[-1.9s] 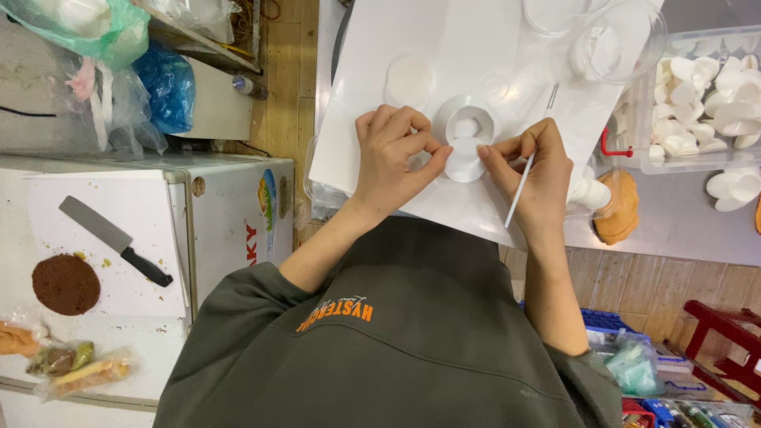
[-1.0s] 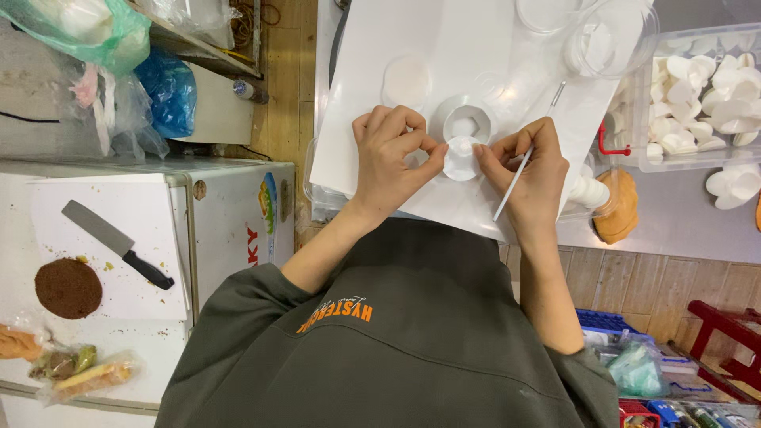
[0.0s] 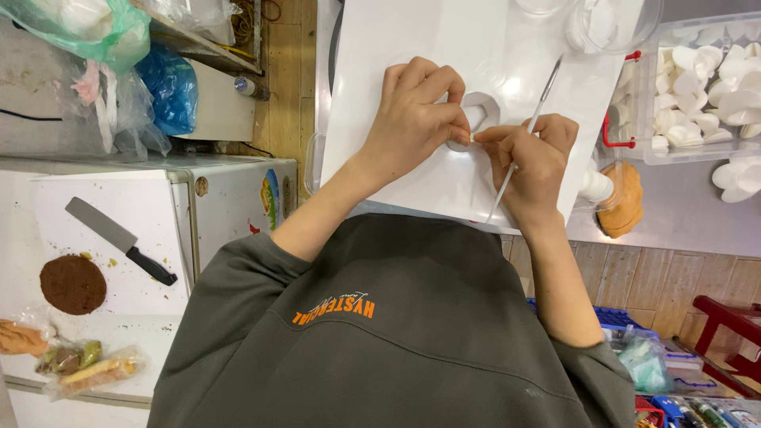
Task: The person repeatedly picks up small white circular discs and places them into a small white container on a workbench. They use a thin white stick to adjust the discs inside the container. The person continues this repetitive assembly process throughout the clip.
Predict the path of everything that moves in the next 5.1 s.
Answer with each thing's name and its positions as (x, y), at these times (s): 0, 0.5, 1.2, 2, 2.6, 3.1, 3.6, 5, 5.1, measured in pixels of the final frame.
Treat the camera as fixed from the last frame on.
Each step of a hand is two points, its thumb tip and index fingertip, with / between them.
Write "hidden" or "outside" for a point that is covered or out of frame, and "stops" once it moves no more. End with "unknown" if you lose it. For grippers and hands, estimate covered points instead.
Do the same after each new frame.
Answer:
thin white brush: (526, 138) (533, 133) (558, 176) (546, 189) (538, 197) (566, 187) (551, 179) (536, 134) (535, 133)
thin white disc: hidden hidden hidden hidden hidden hidden (410, 66) (471, 140) (471, 140)
left hand: (469, 141)/(454, 133) (473, 141)/(458, 139) (468, 138)/(458, 134) (467, 140)/(454, 135) (470, 133)/(456, 122) (456, 113)/(461, 87) (420, 103)/(397, 28) (454, 134)/(443, 139) (454, 134)/(442, 139)
right hand: (484, 144)/(491, 152) (487, 141)/(508, 148) (553, 135)/(553, 119) unknown

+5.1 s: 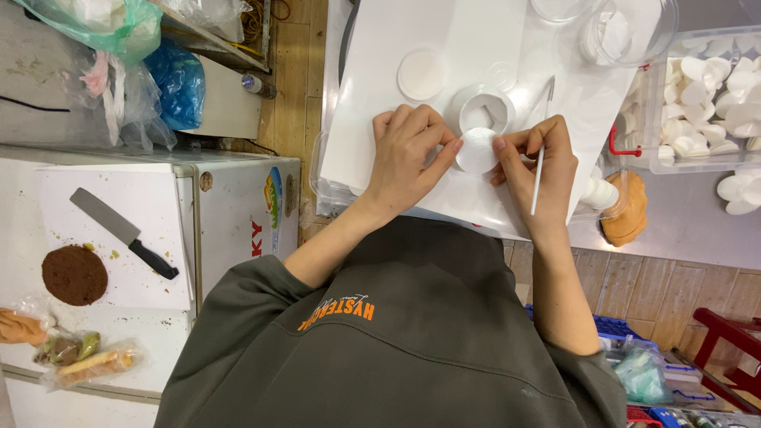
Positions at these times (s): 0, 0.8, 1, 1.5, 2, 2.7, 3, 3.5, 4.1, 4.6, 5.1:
thin white brush: (542, 146) (542, 145) (540, 145) (534, 131) (544, 130) (583, 71) (601, 43) outside (535, 232) (566, 223) (549, 219)
white cup-shaped petal flower: (482, 113) (482, 113) (482, 113) (489, 125) (487, 130) (499, 133) (496, 148) (493, 147) (490, 129) (473, 130) (473, 130)
left hand: (460, 145)/(448, 149) (462, 146)/(449, 152) (469, 145)/(455, 142) (486, 149)/(470, 141) (477, 149)/(463, 142) (486, 155)/(474, 144) (476, 156)/(468, 155) (483, 174)/(464, 156) (477, 159)/(466, 150) (461, 117)/(451, 73) (440, 97)/(425, 42)
right hand: (500, 136)/(529, 148) (497, 133)/(529, 149) (494, 134)/(527, 149) (504, 147)/(512, 155) (498, 151)/(506, 157) outside unknown

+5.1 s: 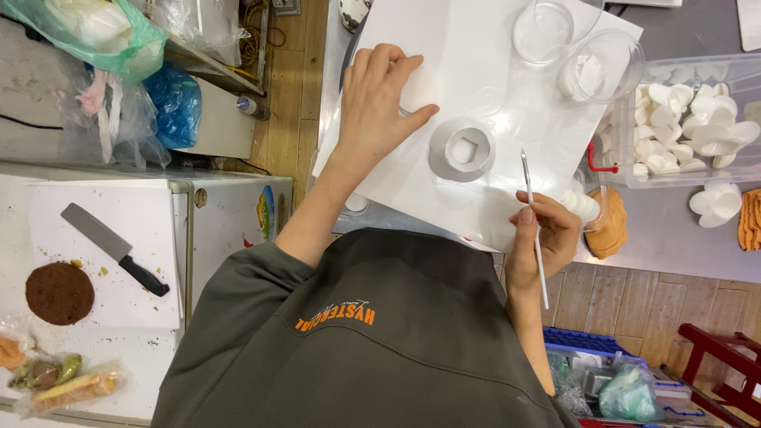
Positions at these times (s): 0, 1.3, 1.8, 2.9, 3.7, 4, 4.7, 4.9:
thin white brush: (535, 229) (524, 169) (520, 167) (513, 174) (514, 154) (529, 163) (589, 182) (607, 187)
thin white disc: (415, 90) (467, 175) (464, 171) (464, 168) (466, 162) hidden hidden hidden
left hand: (432, 113)/(419, 63) (452, 168)/(454, 142) (448, 163)/(437, 150) (462, 166)/(454, 163) (465, 160)/(454, 159) (464, 165)/(455, 160) stops
right hand: (527, 210)/(540, 206) (483, 166)/(515, 171) (482, 155)/(511, 170) (477, 166)/(491, 170) (483, 164)/(497, 171) (491, 167)/(495, 149) unknown

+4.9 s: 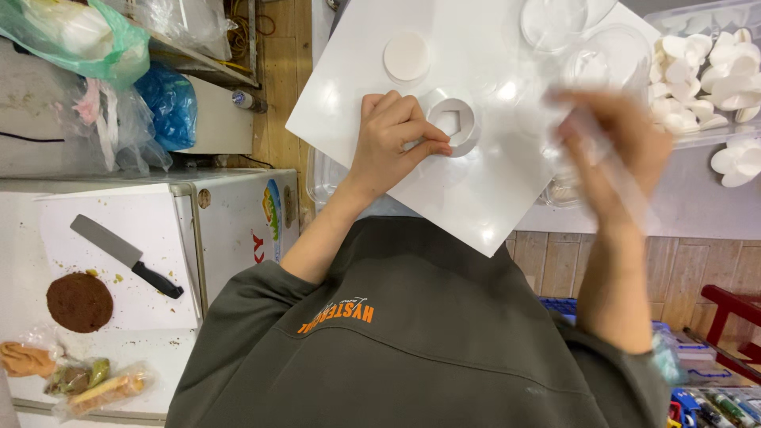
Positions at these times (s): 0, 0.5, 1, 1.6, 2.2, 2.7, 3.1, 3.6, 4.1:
thin white brush: (606, 160) (517, 209) (527, 200) (533, 192) (542, 194) (506, 158) (509, 151) stops
thin white disc: hidden hidden (403, 51) (411, 67) (503, 157) (447, 144) (449, 141) (447, 143) (454, 139)
left hand: (452, 151)/(441, 144) (455, 151)/(444, 143) (420, 86)/(395, 22) (426, 102)/(410, 38) (426, 126)/(424, 120) (431, 135)/(418, 139) (433, 135)/(418, 144) (432, 136)/(418, 144) (456, 139)/(441, 134)
right hand: (578, 116)/(570, 108) (496, 180)/(500, 180) (510, 178)/(520, 173) (514, 166)/(510, 157) (510, 162)/(527, 164) (466, 140)/(499, 146) (470, 131)/(504, 139) (466, 131)/(501, 139) (464, 135)/(496, 143)

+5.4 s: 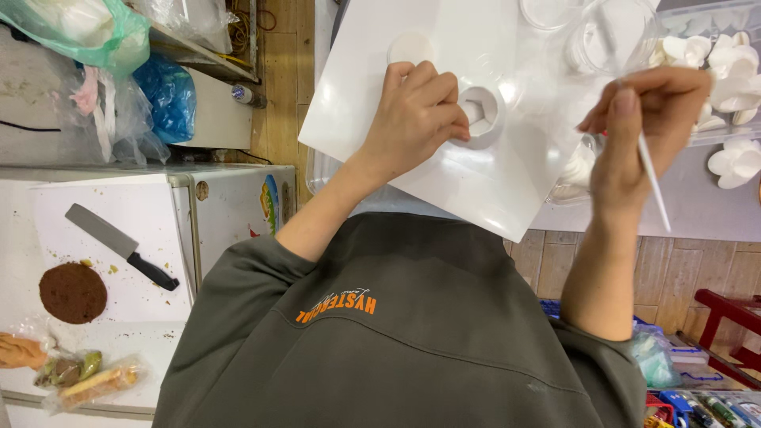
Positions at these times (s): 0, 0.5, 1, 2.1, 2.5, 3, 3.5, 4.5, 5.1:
thin white brush: (636, 131) (600, 161) (567, 188) (556, 171) (541, 169) (543, 163) (557, 162) (597, 163) (593, 153)
white cup-shaped petal flower: (478, 113) (471, 113) (465, 115) (492, 138) (467, 127) (463, 98) (463, 98) (477, 103) (478, 109)
thin white disc: hidden hidden hidden hidden hidden (409, 41) (416, 55) (555, 131) (544, 126)
glossy white board: (472, 88) (472, 88) (472, 88) (472, 88) (472, 88) (471, 78) (473, 73) stops
left hand: (471, 134)/(455, 129) (470, 143)/(455, 138) (465, 149)/(464, 108) (491, 144)/(522, 119) (449, 157)/(494, 78) (422, 74)/(410, 3) (435, 91)/(429, 17) (474, 133)/(460, 121) (477, 143)/(486, 66)
right hand: (630, 92)/(632, 79) outside (536, 147)/(547, 151) (511, 165)/(539, 158) (503, 158)/(523, 151) (501, 157)/(514, 153) (512, 149)/(527, 149) (574, 130)/(592, 147) (564, 125)/(586, 139)

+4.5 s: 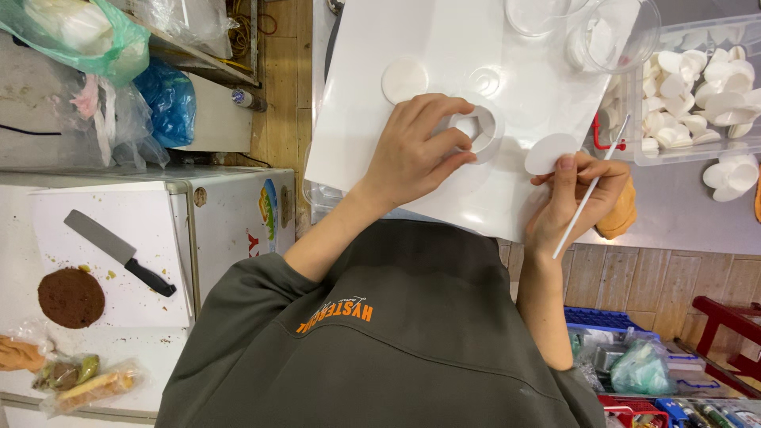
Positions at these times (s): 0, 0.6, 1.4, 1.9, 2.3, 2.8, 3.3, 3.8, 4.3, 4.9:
thin white brush: (591, 188) (586, 179) (595, 177) (596, 178) (598, 178) (596, 176) (595, 177) (543, 179) (538, 163) (516, 156)
white cup-shaped petal flower: (474, 130) (476, 135) (472, 158) (486, 169) (500, 180) (479, 165) (479, 134) (468, 131) (472, 105) (472, 105)
thin white disc: (551, 156) (540, 151) (552, 151) (552, 151) (555, 148) (549, 150) (550, 151) (482, 165) (470, 158) (460, 136)
left hand: (472, 158)/(458, 147) (475, 167)/(484, 96) (459, 154)/(502, 119) (484, 170)/(507, 161) (483, 199)/(470, 159) (433, 132)/(501, 115) (463, 150)/(489, 93) (447, 177)/(474, 97) (450, 141)/(437, 141) (449, 117)/(436, 124)
right hand: (569, 156)/(586, 172) (559, 150)/(580, 165) (569, 151)/(590, 165) (569, 151)/(590, 164) (568, 150)/(590, 164) (568, 150)/(589, 162) (567, 149)/(589, 162) (504, 161)/(534, 171) (488, 150)/(526, 155) (482, 132)/(508, 151)

